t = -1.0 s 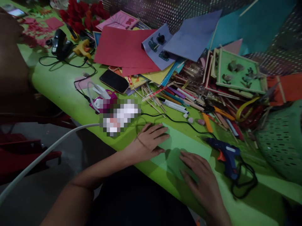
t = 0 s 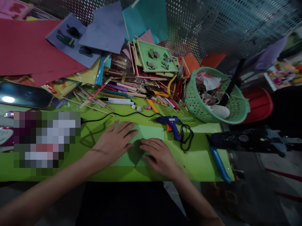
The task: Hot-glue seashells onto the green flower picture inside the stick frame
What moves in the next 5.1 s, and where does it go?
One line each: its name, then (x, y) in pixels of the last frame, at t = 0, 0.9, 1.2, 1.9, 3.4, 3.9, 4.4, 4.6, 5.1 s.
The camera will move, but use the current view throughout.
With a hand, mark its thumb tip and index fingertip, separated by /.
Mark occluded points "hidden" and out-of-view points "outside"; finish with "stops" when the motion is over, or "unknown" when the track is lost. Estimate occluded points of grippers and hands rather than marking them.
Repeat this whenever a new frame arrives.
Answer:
light green paper sheet: (138, 146) (138, 146) (137, 147) (134, 150) stops
left hand: (131, 141)/(137, 132) (128, 134)/(133, 123) (128, 137)/(127, 127) (122, 146)/(124, 140) (119, 164)/(129, 152) (118, 160)/(128, 146) (120, 162)/(128, 147) stops
right hand: (143, 156)/(138, 148) (151, 149)/(144, 146) (149, 150)/(142, 146) (165, 144)/(177, 128) (158, 167)/(145, 154) (147, 182)/(142, 153) (151, 141)/(144, 130) (142, 106)/(136, 103) (139, 88)/(138, 87)

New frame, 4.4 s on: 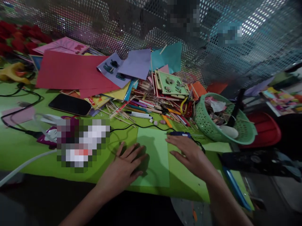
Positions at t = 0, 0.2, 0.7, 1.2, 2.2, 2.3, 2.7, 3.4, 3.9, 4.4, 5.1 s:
wooden stick: hidden hidden hidden hidden (161, 112) (167, 120) (175, 117) (178, 124) (174, 131) (177, 131) (170, 122)
wooden stick: hidden hidden hidden hidden (159, 112) (165, 121) (164, 111) (166, 113) (164, 122) (166, 123) (160, 113)
red and clear plastic stick wrapper: hidden hidden hidden hidden (161, 113) (164, 121) (167, 122) (166, 125) (164, 133) (166, 132) (161, 122)
left hand: (140, 169)/(149, 156) (140, 169)/(148, 157) (139, 168)/(147, 157) (140, 171)/(146, 158) (145, 141)/(147, 123) (150, 133)/(151, 115) (157, 128)/(156, 133) (162, 133)/(158, 138) (157, 134)/(154, 142) (158, 135)/(155, 142) (154, 130)/(154, 134)
right hand: (171, 151)/(165, 140) (164, 120)/(158, 117) (157, 105)/(156, 104) (156, 107)/(156, 107) (177, 113)/(174, 112) (179, 120)/(174, 119) (199, 108)/(189, 105) (184, 119)/(174, 117) (186, 113)/(181, 118) (197, 113)/(176, 119) (187, 111)/(176, 116)

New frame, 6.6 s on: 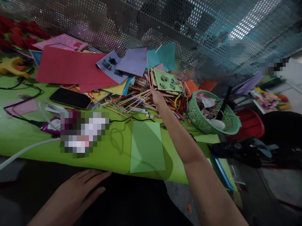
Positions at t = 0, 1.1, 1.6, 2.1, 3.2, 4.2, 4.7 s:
light green paper sheet: (147, 146) (151, 150) (155, 149) stops
wooden stick: (138, 97) (168, 133) (158, 139) (152, 134) (157, 133) stops
wooden stick: (134, 97) (136, 113) stops
left hand: (103, 188)/(112, 172) (142, 154)/(145, 142) (144, 154)/(145, 142) (142, 149)/(143, 141) (142, 146)/(141, 139) (141, 148)/(141, 141) (140, 145)/(141, 136)
right hand: (151, 82)/(145, 91) (179, 136)/(175, 135) (168, 142)/(167, 142) (162, 136)/(159, 136) (175, 136)/(172, 137) (172, 139)/(168, 139) (172, 137)/(169, 137)

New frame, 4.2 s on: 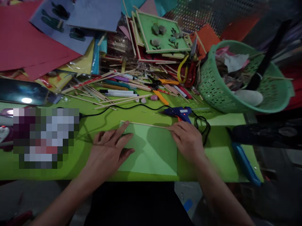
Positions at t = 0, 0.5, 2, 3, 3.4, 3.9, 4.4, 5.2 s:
wooden stick: (120, 100) (120, 100) (136, 101) (176, 163) (175, 161) (168, 158) (166, 156) (166, 153)
left hand: (130, 146)/(130, 136) (127, 144)/(129, 131) (122, 146)/(123, 135) (164, 155)/(171, 142) (160, 153)/(166, 137) (154, 151)/(159, 135) (156, 149)/(163, 135) (158, 151)/(164, 136)
right hand: (173, 129)/(167, 129) (172, 127)/(168, 126) (149, 100)/(147, 99) (180, 174)/(174, 172) (179, 173)/(175, 173) (172, 168)/(168, 169) (170, 167)/(165, 166) (175, 168)/(171, 168)

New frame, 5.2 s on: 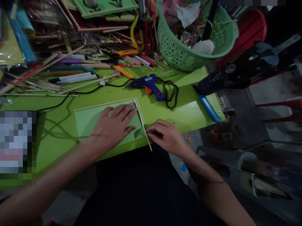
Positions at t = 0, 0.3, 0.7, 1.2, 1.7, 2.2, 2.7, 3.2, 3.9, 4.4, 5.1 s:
white marker pen: (78, 79) (78, 79) (78, 79) (78, 79) (78, 79) (75, 81) (145, 92) (153, 98) (154, 97) (153, 99) (151, 100)
black marker cap: (57, 82) (57, 82) (57, 82) (57, 82) (82, 86) (107, 90) (132, 94) (136, 105) (133, 121) (136, 124) (134, 124)
left hand: (133, 124)/(137, 110) (133, 124)/(137, 110) (135, 127)/(136, 110) (110, 109)/(113, 96) (68, 81)/(76, 83) (58, 79)/(68, 82) (124, 97)/(130, 94) (134, 108)/(127, 110) (131, 123)/(132, 123) (133, 124)/(132, 125) (131, 123)/(132, 125)
right hand: (150, 133)/(147, 134) (149, 133)/(146, 134) (150, 133)/(147, 135) (152, 126)/(150, 127) (153, 121)/(151, 122) (154, 122)/(153, 123) (143, 104)/(139, 89) (159, 87)/(148, 96) (155, 95)/(151, 95) (154, 96)/(150, 97) (149, 97)/(147, 97)

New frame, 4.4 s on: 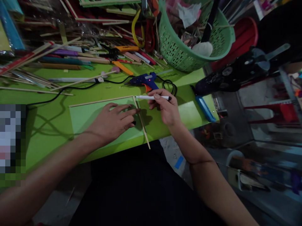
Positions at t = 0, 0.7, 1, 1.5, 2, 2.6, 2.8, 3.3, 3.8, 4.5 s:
white marker pen: (153, 98) (151, 98) (150, 97) (151, 98) (153, 101) (156, 107) (158, 110) (161, 120) (162, 124) (166, 116)
black marker cap: (134, 122) (132, 122) (132, 122) (132, 122) (131, 121) (131, 121) (130, 121) (130, 121) (130, 121) (127, 117)
left hand: (131, 122)/(131, 123) (130, 122)/(131, 123) (130, 121)/(131, 122) (131, 121)/(133, 120) (132, 121)/(132, 120) (130, 121)/(130, 122) (131, 120)/(134, 118) (132, 121)/(138, 115) (132, 119)/(137, 111) (132, 119)/(130, 117)
right hand: (154, 94)/(150, 96) (149, 95)/(147, 96) (149, 95)/(145, 95) (148, 95)/(146, 97) (150, 98)/(148, 100) (153, 102)/(151, 107) (154, 106)/(153, 111) (157, 116)/(156, 120) (158, 121)/(158, 126) (166, 112)/(163, 114)

